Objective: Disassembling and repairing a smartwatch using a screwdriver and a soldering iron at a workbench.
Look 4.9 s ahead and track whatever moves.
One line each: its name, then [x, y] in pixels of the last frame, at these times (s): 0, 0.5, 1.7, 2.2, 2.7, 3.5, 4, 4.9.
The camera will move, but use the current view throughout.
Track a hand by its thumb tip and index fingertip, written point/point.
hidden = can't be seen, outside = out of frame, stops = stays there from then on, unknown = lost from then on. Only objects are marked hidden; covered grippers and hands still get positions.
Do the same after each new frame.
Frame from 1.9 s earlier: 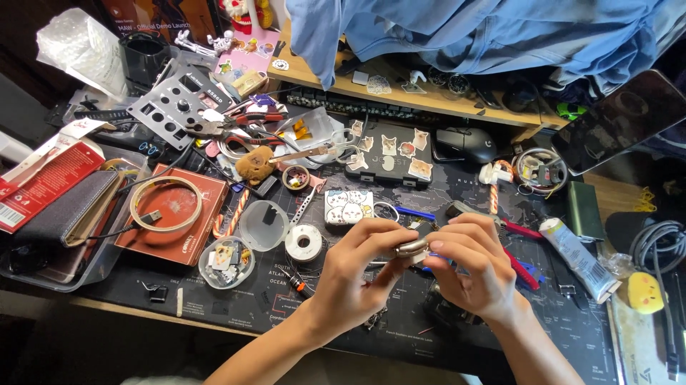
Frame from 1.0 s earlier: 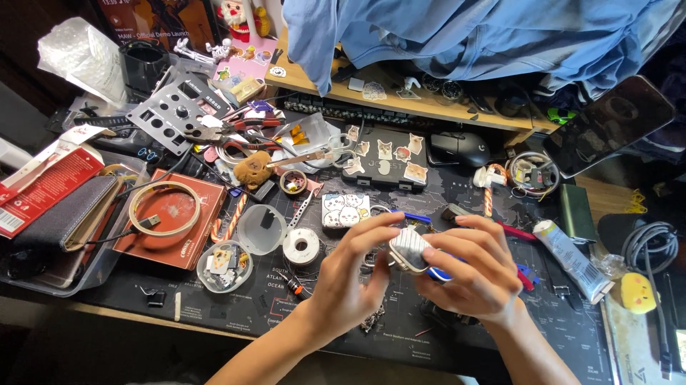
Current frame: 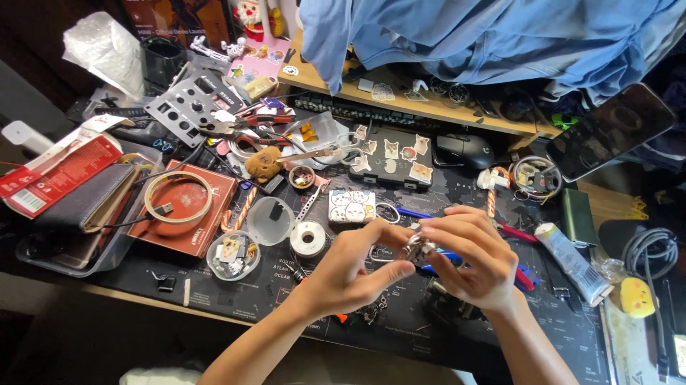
silver smartwatch body: [418, 249] [413, 254] [411, 245] [414, 244] [410, 244] [410, 245] [406, 248] [399, 249]
white charging cable: [384, 235] [392, 221] [389, 223] [388, 220] [387, 214] [386, 211] stops
left hand: [410, 268]/[410, 246] [413, 276]/[419, 228] [408, 262]/[415, 223] [407, 256]/[417, 224] [407, 254]/[416, 225] [408, 255]/[416, 227] [398, 241]/[414, 229] [384, 224]/[417, 236]
right hand: [422, 248]/[420, 235] [438, 247]/[437, 246] [424, 242]/[423, 241] [427, 240]/[423, 239] [429, 239]/[424, 238] [428, 237]/[424, 236] [426, 235]/[419, 233] [419, 237]/[414, 229]

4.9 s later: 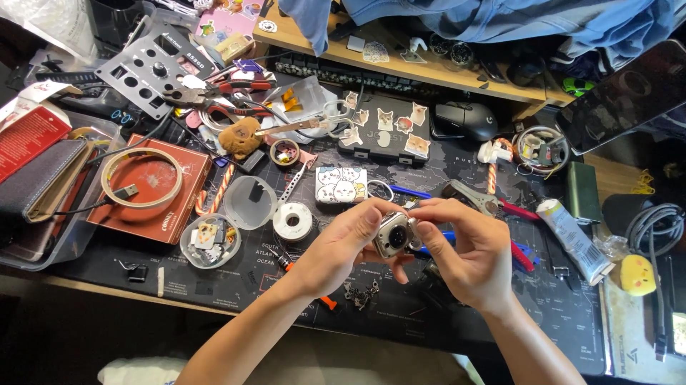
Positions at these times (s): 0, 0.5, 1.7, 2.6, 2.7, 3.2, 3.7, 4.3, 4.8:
silver smartwatch body: [393, 235] [396, 236] [340, 196] [378, 232] [375, 230] [368, 222] [370, 231] [377, 242] [376, 241]
white charging cable: [379, 190] [378, 191] [374, 216] [416, 213] [416, 215] [408, 204] [407, 201] [408, 206] [406, 207]
left hand: [376, 209]/[413, 221] [383, 216]/[411, 220] [337, 218]/[346, 162] [382, 257]/[394, 201] [380, 257]/[390, 197] [375, 245]/[378, 189] [375, 248]/[375, 207] [384, 254]/[386, 230] [380, 258]/[377, 233]
right hand: [415, 221]/[410, 213] [415, 224]/[410, 215] [490, 211]/[496, 175] [465, 222]/[473, 187] [463, 223]/[469, 187] [459, 223]/[466, 191] [472, 210]/[470, 183] [521, 165]/[503, 157] [524, 150]/[508, 148]

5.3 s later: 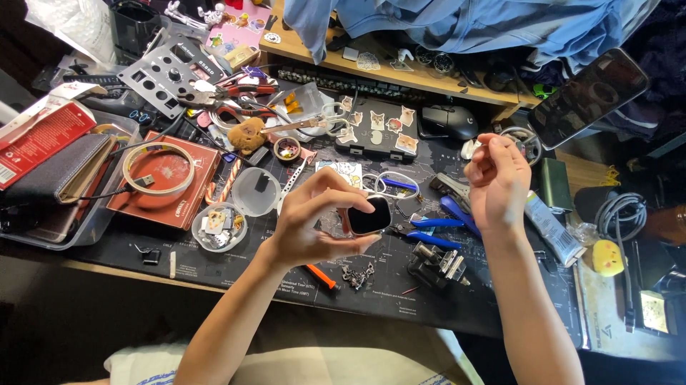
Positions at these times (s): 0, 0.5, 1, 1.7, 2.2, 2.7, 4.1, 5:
silver smartwatch body: [368, 216] [370, 216] [382, 203] [380, 228] [381, 223] [381, 225] [383, 216] [384, 217]
white charging cable: [393, 186] [396, 187] [404, 216] [377, 189] [379, 188] [413, 223] [394, 197] [378, 186]
left hand: [374, 233]/[368, 209] [374, 235]/[368, 210] [375, 210]/[387, 188] [377, 228]/[404, 212] [374, 223]/[400, 208] [377, 228]/[400, 211] [374, 234]/[391, 200] [379, 232]/[397, 200]
right hand: [495, 141]/[482, 138] [483, 144]/[471, 142] [416, 225]/[428, 192] [397, 217]/[398, 216] [409, 214]/[408, 210] [398, 219]/[396, 214] stops

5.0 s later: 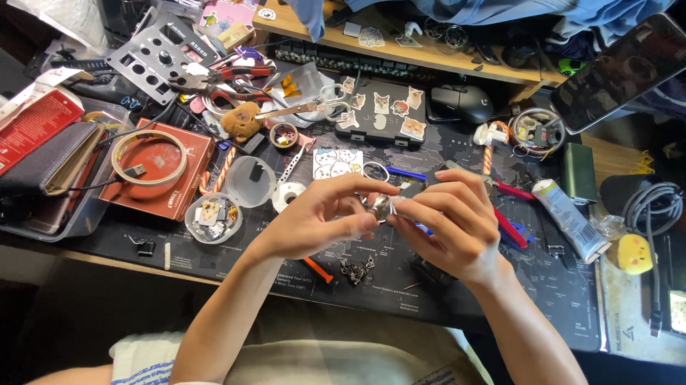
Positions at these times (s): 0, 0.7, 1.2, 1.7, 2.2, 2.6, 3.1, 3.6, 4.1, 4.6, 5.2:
silver smartwatch body: [382, 207] [304, 169] [313, 238] [267, 273] [272, 273] [278, 264] [271, 255] [270, 257] [274, 257] [266, 249] [278, 261]
orange and black screwdriver: [312, 265] [312, 265] [312, 265] [312, 265] [308, 227] [318, 238] [306, 264] [306, 264] [374, 253] [355, 242] [299, 266]
white charging cable: [377, 173] [384, 201] [425, 179] [397, 195] stops
left hand: [375, 224]/[397, 189] [305, 205]/[310, 137] [297, 228]/[336, 236] [277, 288]/[284, 261] [276, 294]/[275, 257] [282, 295]/[280, 237] [268, 273]/[272, 247] [269, 279]/[270, 248] [297, 263]/[290, 265] [264, 251]/[263, 236] [272, 275]/[278, 259]
right hand: [396, 206]/[392, 203] [420, 200]/[414, 188] [514, 110]/[512, 116] [422, 176]/[421, 192] [317, 236]/[311, 223] [327, 250]/[326, 221] [321, 273]/[315, 253] [327, 273]/[322, 250] [411, 232]/[387, 236] [378, 249]/[396, 232] [314, 282]/[311, 258]

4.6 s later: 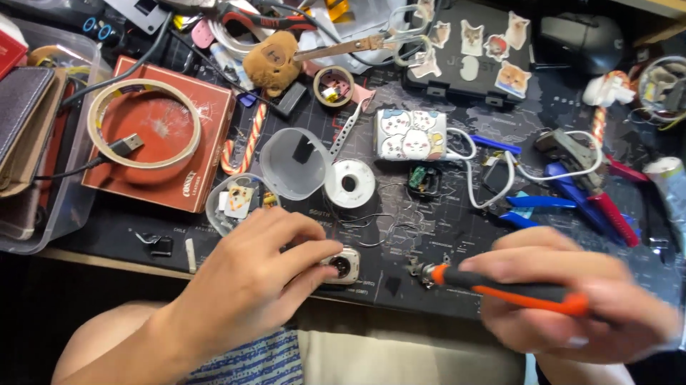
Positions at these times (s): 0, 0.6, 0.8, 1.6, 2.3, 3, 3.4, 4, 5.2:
orange and black screwdriver: [502, 289] [385, 290] [383, 292] [394, 270] [376, 309] [370, 313] [375, 313] [405, 310] hidden
left hand: [335, 266]/[335, 247] [334, 281]/[344, 266] [334, 280]/[345, 265] [335, 281]/[343, 266] [336, 281]/[343, 267] [336, 280]/[346, 262] [335, 279]/[346, 262] [334, 279]/[346, 261] [339, 280]/[345, 264]
right hand: [551, 312]/[598, 297] [410, 314]/[411, 288] [397, 325]/[408, 286] [405, 289]/[422, 244] [368, 357]/[372, 329] [358, 347]/[365, 299] [374, 338]/[351, 327] [381, 324]/[352, 321] [343, 345]/[310, 309]

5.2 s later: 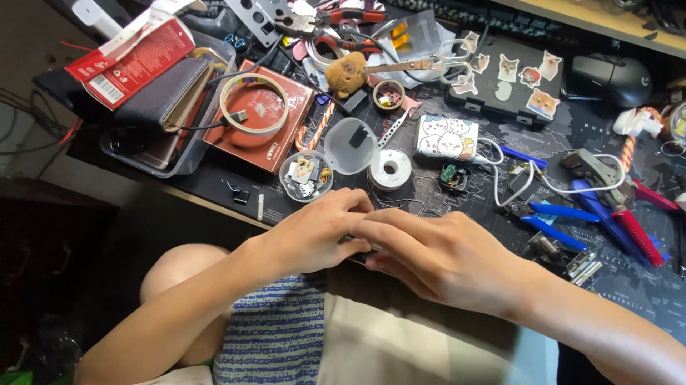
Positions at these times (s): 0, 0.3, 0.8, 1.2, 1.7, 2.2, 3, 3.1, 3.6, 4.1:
orange and black screwdriver: hidden hidden hidden hidden [444, 243] [456, 222] [468, 194] [466, 191] [436, 203] [436, 228]
left hand: [371, 245]/[378, 233] [370, 245]/[373, 234] [373, 246]/[379, 229] [370, 249]/[373, 234] [379, 255]/[387, 237] [381, 246]/[395, 214] [376, 232]/[391, 207] [377, 229]/[389, 204] [367, 210]/[385, 198] [360, 199]/[382, 185]
right hand: [371, 262]/[352, 225] [379, 271]/[367, 239] [403, 273]/[363, 249] [392, 259]/[359, 242] [443, 236]/[401, 218] [451, 211]/[428, 197] [456, 189]/[456, 156] [456, 185]/[459, 151] [434, 216]/[419, 182] [434, 236]/[417, 224]

